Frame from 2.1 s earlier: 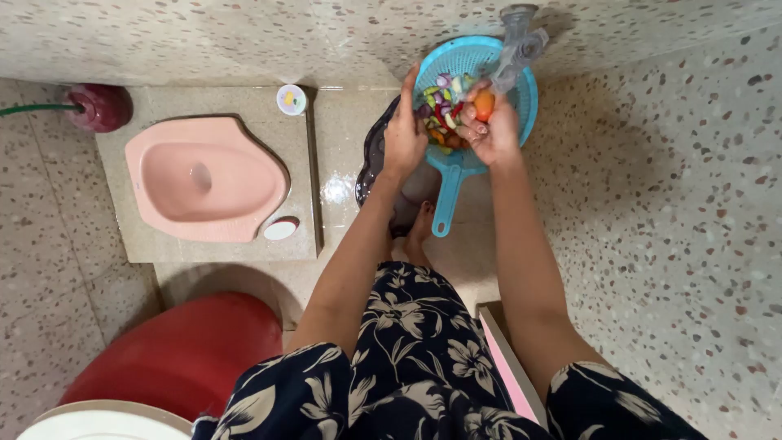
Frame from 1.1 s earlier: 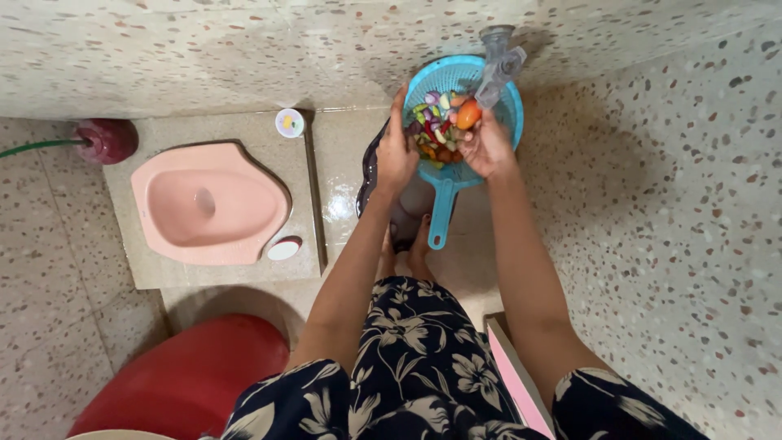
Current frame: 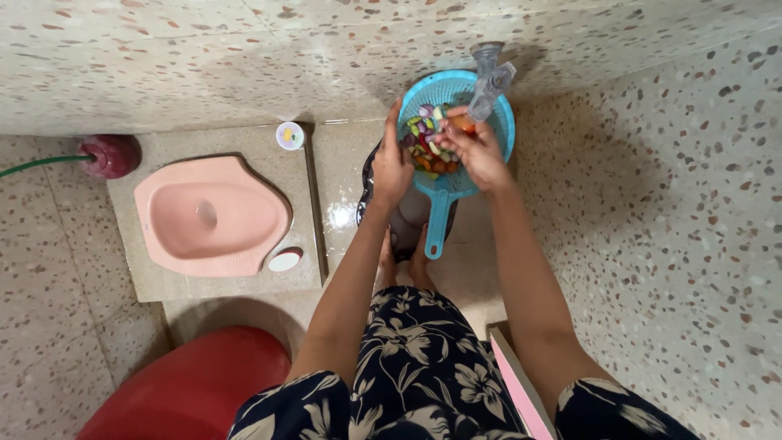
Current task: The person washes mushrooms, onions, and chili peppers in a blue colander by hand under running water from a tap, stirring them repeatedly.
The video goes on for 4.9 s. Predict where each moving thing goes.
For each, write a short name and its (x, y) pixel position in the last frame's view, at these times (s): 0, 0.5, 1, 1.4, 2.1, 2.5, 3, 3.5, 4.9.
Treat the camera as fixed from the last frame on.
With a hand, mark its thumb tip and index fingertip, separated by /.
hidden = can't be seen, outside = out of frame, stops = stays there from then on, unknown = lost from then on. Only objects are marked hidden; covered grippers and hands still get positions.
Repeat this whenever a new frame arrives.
larger orange tomato: (462, 123) (461, 103) (424, 142) (422, 141) (418, 139) (439, 119) (457, 133) (460, 102) (468, 125)
left hand: (399, 151)/(393, 101) (398, 152)/(392, 102) (399, 145)/(393, 103) (397, 148)/(393, 106) (402, 144)/(392, 111) (397, 145)/(389, 106) (399, 141)/(390, 103) (400, 146)/(392, 102) (411, 139)/(405, 105)
right hand: (451, 124)/(448, 114) (455, 115)/(461, 100) (417, 152)/(428, 134) (444, 148)/(460, 139) (416, 142)/(419, 133) (437, 128)/(442, 116) (451, 141)/(469, 127) (456, 120)/(462, 97) (477, 133)/(476, 126)

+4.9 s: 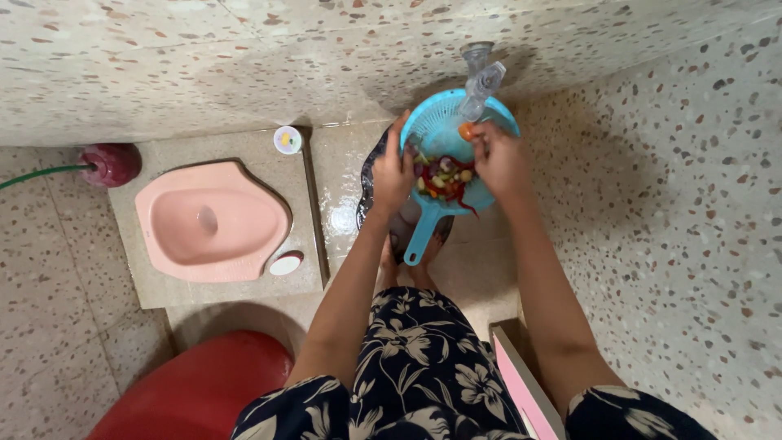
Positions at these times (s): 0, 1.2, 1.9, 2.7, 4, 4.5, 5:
right hand: (475, 138)/(474, 131) (450, 195)/(454, 185) (463, 117)/(446, 126) (467, 107)/(451, 118) (453, 112)/(433, 113) (465, 109)/(452, 124) (463, 112)/(441, 118)

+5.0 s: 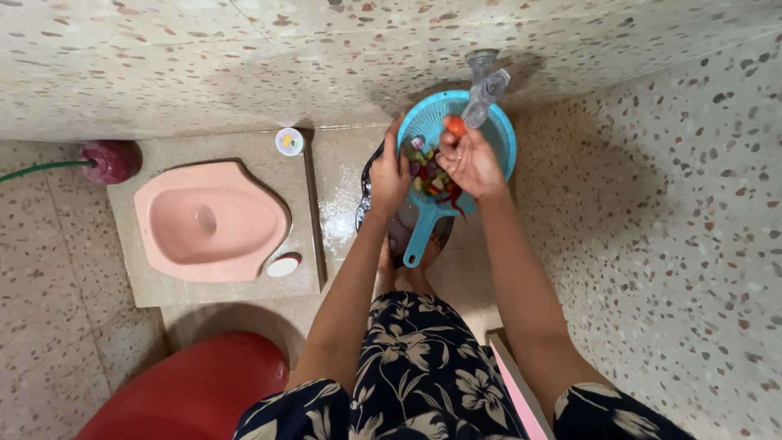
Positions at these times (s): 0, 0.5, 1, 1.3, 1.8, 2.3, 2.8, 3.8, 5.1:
small red-orange tomato: (455, 126) (468, 135) (473, 147) (473, 152) (472, 152) (472, 153) (471, 151) (472, 153) hidden
right hand: (469, 117)/(446, 122) (479, 124)/(458, 140) (483, 155)/(488, 124) (493, 131)/(534, 93) (455, 126)/(493, 73) (449, 122)/(492, 76) (445, 117)/(490, 73) (447, 117)/(493, 70) (459, 123)/(450, 130)

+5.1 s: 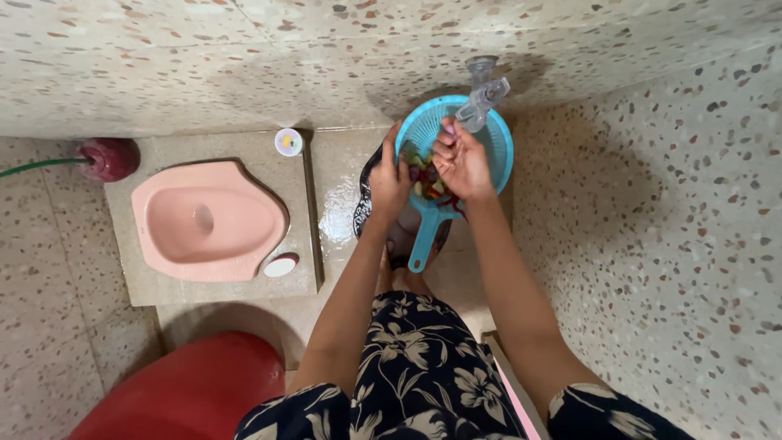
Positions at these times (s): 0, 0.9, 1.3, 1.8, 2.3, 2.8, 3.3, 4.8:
right hand: (460, 124)/(451, 131) (453, 124)/(440, 120) (460, 117)/(456, 138) (457, 122)/(441, 113) (466, 121)/(454, 122) (467, 120)/(445, 125) (471, 122)/(447, 111) (461, 121)/(453, 106)

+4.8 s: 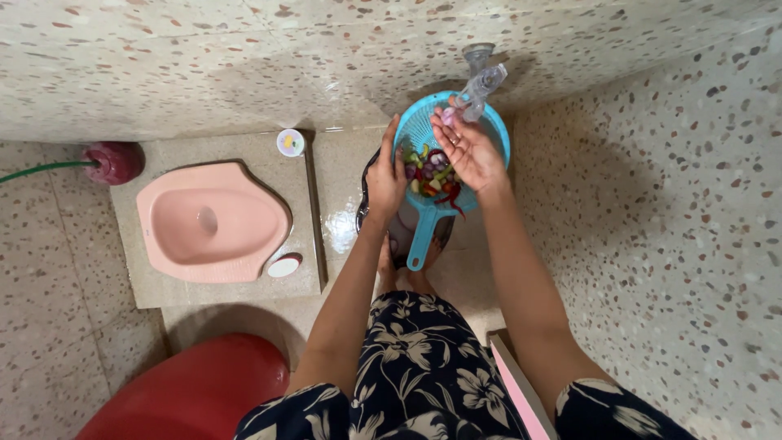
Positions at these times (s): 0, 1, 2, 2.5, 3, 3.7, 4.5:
peeled purple shallot: hidden hidden (446, 127) (460, 129) (461, 123) (468, 130) hidden
right hand: (459, 118)/(451, 103) (475, 151)/(471, 130) (445, 133)/(445, 118) (468, 116)/(454, 120) (471, 113)/(450, 126) (500, 103)/(457, 110) (450, 104)/(502, 88)

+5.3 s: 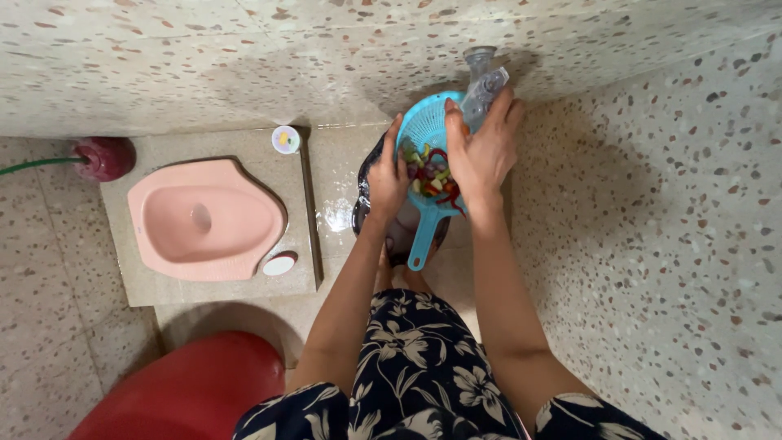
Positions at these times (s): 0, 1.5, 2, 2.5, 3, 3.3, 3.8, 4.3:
peeled purple shallot: hidden (442, 116) (451, 116) (466, 128) (467, 132) stops
left hand: (399, 151)/(394, 116) (394, 152)/(389, 117) (392, 152)/(386, 117) (391, 152)/(385, 117) (393, 150)/(386, 116) (396, 155)/(388, 130) (398, 161)/(393, 142) (400, 161)/(392, 139)
right hand: (452, 103)/(502, 85) (452, 116)/(443, 106) (460, 118)/(442, 113) (462, 125)/(465, 119) (472, 144)/(470, 128) (467, 155)/(468, 145) (440, 167)/(447, 165) (448, 159)/(452, 133)

